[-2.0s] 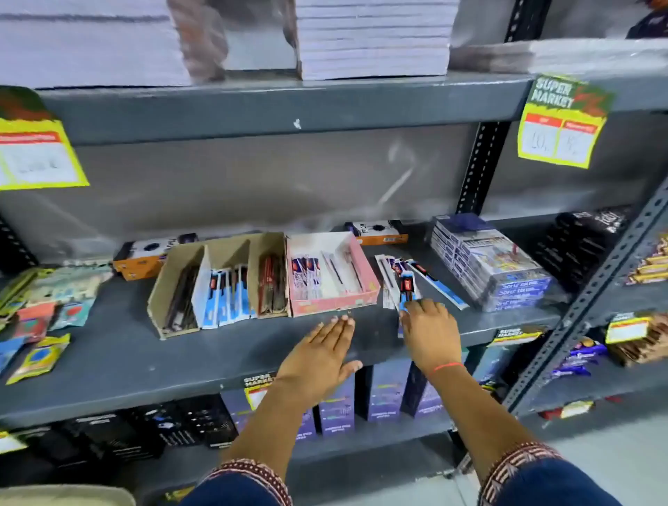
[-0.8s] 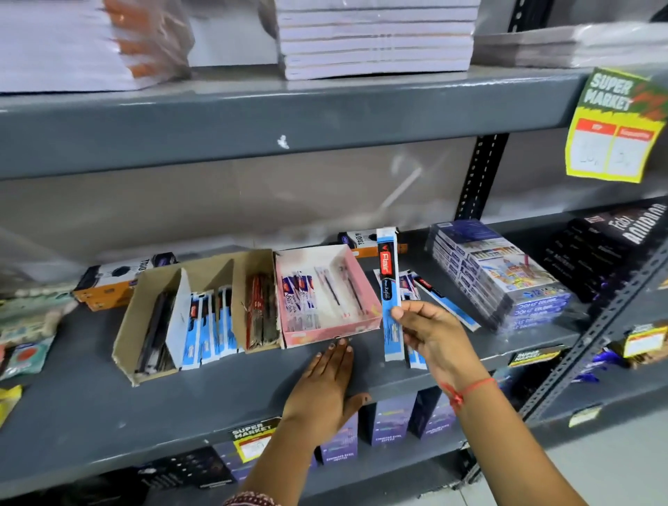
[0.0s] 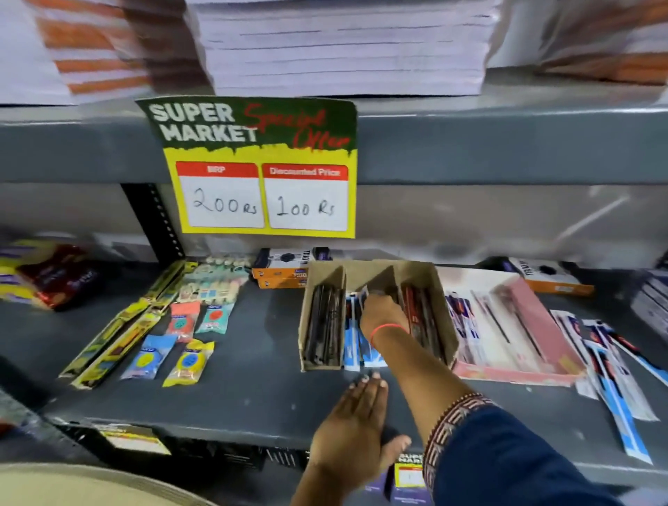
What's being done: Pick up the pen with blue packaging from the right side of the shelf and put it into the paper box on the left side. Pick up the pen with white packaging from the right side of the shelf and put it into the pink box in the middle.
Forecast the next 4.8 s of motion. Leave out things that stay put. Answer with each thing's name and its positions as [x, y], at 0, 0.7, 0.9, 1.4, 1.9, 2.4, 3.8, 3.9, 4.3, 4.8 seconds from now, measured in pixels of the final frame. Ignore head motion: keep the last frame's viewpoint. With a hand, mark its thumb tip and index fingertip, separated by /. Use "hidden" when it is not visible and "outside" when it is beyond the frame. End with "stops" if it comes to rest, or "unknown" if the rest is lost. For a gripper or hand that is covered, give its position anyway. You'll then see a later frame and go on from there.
pen in blue packaging: [617, 401] [617, 401] [617, 401] [622, 395] [642, 367] [613, 363] [373, 329] stops
pen in blue packaging: [637, 356] [637, 356] [637, 356] [637, 356] [637, 356] [637, 356] [637, 356] [637, 356] [637, 356] [656, 375]
left hand: [392, 408]/[373, 415] [491, 457]/[451, 381] [542, 445]/[487, 376] [522, 436]/[484, 378] [544, 447]/[490, 379] [515, 460]/[462, 375] [377, 418]/[359, 399] [387, 406]/[367, 401] [509, 439]/[450, 370] [510, 422]/[450, 380]
right hand: [380, 311]/[374, 308] [628, 391]/[650, 383] [621, 416]/[639, 415] [605, 407]/[626, 407] [626, 396]/[641, 365] [621, 412]/[580, 373] [420, 307]/[402, 299] [462, 312]/[444, 303] [653, 361]/[658, 354] outside/[665, 371]

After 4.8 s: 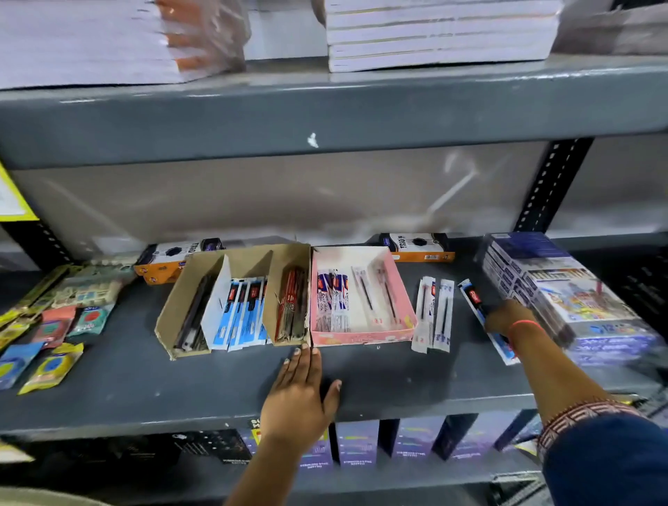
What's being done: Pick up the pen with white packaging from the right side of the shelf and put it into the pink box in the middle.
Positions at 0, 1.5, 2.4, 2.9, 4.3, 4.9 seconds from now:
pen in blue packaging: [487, 321] [234, 314] [250, 311] stops
pen in white packaging: [444, 315] [444, 315] [444, 315] [444, 309] [381, 304] [336, 296]
left hand: [339, 376]/[315, 348] [250, 396]/[255, 384] [284, 380]/[282, 387] [364, 373]/[358, 339] [355, 367]/[351, 379] [359, 390]/[355, 382]
right hand: [493, 324]/[496, 318] [242, 310]/[238, 303] [384, 273]/[379, 272] [447, 333]/[455, 327] [408, 329]/[392, 322] [348, 288]/[348, 291]

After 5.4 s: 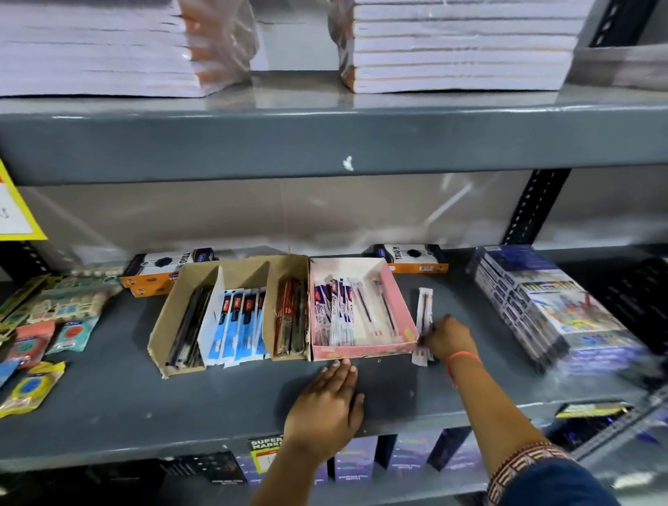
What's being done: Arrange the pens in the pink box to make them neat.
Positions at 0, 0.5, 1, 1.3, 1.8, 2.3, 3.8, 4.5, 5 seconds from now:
pen in white packaging: [424, 326] [460, 302] [436, 306] [416, 292] [344, 312] [349, 312] hidden hidden hidden
pen in white packaging: hidden [428, 324] [428, 324] [428, 324] [428, 324] hidden [340, 297] [334, 312] [334, 312]
left hand: [369, 395]/[357, 357] [364, 402]/[352, 395] [361, 399]/[357, 351] [362, 400]/[360, 351] [362, 404]/[356, 397] [364, 403]/[359, 400] [360, 389]/[357, 396] [345, 406]/[340, 395] [324, 403]/[321, 389]
right hand: [422, 341]/[434, 336] [454, 317]/[459, 317] [434, 320]/[429, 312] [414, 314]/[421, 301] [356, 318]/[351, 317] [410, 292]/[403, 295] [345, 308]/[349, 300] [391, 317]/[388, 316] [392, 315]/[392, 314]

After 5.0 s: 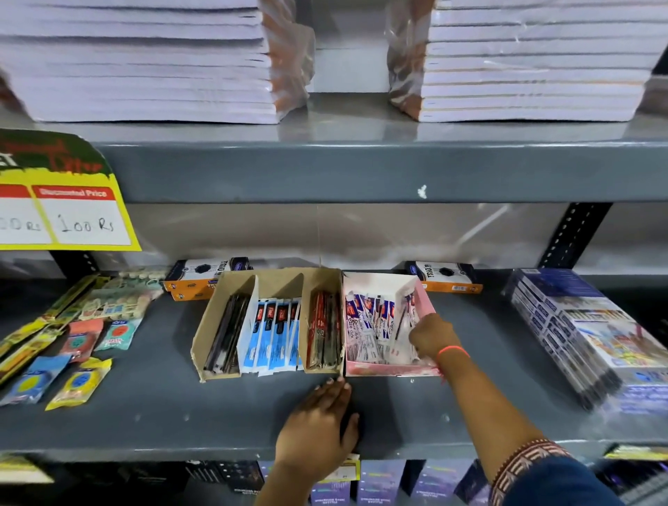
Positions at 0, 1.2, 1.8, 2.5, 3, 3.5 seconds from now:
right hand: [427, 335]/[425, 333] [413, 333]/[413, 330] [371, 330]/[377, 310] [376, 332]/[386, 330] [389, 335]/[403, 332] [419, 322]/[414, 317]

